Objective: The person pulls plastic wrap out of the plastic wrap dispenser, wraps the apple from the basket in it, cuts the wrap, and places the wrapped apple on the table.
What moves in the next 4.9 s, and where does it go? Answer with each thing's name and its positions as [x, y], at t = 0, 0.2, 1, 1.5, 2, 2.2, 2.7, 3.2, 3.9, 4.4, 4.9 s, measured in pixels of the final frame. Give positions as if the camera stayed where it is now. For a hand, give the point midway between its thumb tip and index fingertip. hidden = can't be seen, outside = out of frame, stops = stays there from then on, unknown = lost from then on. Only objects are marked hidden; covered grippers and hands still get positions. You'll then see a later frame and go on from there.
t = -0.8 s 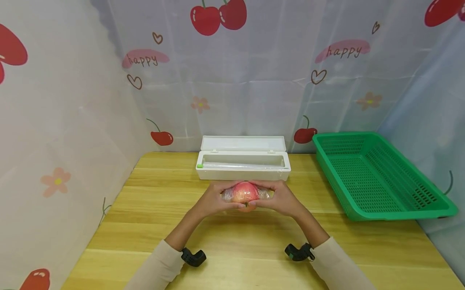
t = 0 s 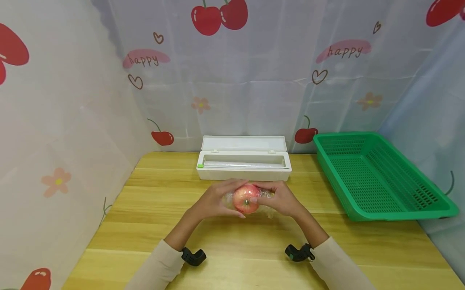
clear plastic wrap sheet: [262, 195] [263, 195] [262, 195] [260, 194] [260, 193] [259, 192] [260, 194] [260, 198] [245, 184] stops
right hand: [252, 192] [252, 192] [253, 189] [251, 195] [249, 195] [249, 194] [250, 195] [249, 200] [249, 204] stops

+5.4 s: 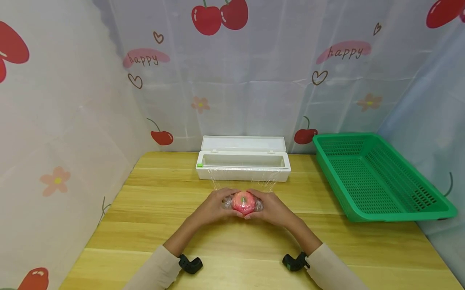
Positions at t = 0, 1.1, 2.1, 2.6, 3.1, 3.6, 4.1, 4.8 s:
clear plastic wrap sheet: [244, 184] [242, 185] [235, 190] [234, 191] [223, 192] stops
left hand: [244, 204] [239, 196] [207, 163] stops
right hand: [246, 205] [248, 201] [248, 200] [249, 198] [242, 175] [222, 165] [207, 165] [202, 166]

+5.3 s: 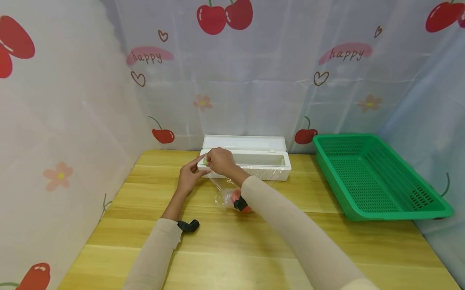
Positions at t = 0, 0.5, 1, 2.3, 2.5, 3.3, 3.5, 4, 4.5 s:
small green slide cutter: [206, 164] [217, 164] [229, 164] [264, 165] [268, 165] [280, 165] [280, 166] [287, 166] [287, 165]
right hand: [210, 165] [220, 165] [232, 165] [267, 165] [271, 166] [285, 164] [286, 164] [291, 164] [291, 163]

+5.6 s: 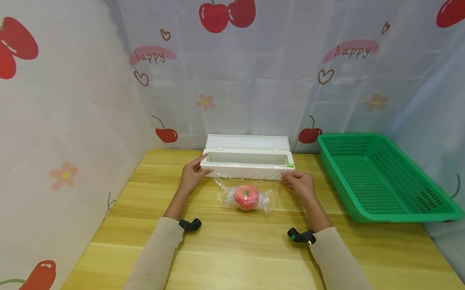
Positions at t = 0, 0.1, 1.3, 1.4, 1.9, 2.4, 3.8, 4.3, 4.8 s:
clear plastic wrap sheet: [247, 184] [247, 184] [246, 183] [246, 182] [247, 184] [247, 189] [248, 193] stops
left hand: [211, 162] [211, 162] [209, 171] [209, 172] [214, 177] [211, 185] [206, 181] [221, 174] [246, 183]
right hand: [285, 174] [285, 174] [284, 175] [284, 175] [285, 177] [287, 184] [295, 192] [284, 180] [261, 181]

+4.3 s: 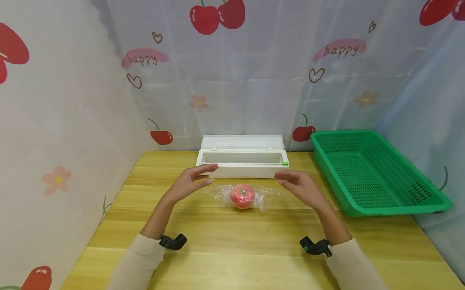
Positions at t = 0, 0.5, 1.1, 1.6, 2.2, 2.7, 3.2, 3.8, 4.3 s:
left hand: [216, 175] [242, 182] [245, 191] [243, 192] [243, 191] [244, 192] [245, 195] [245, 194] [243, 189]
right hand: [279, 178] [257, 180] [249, 191] [249, 192] [248, 193] [248, 193] [247, 195] [247, 195] [248, 189]

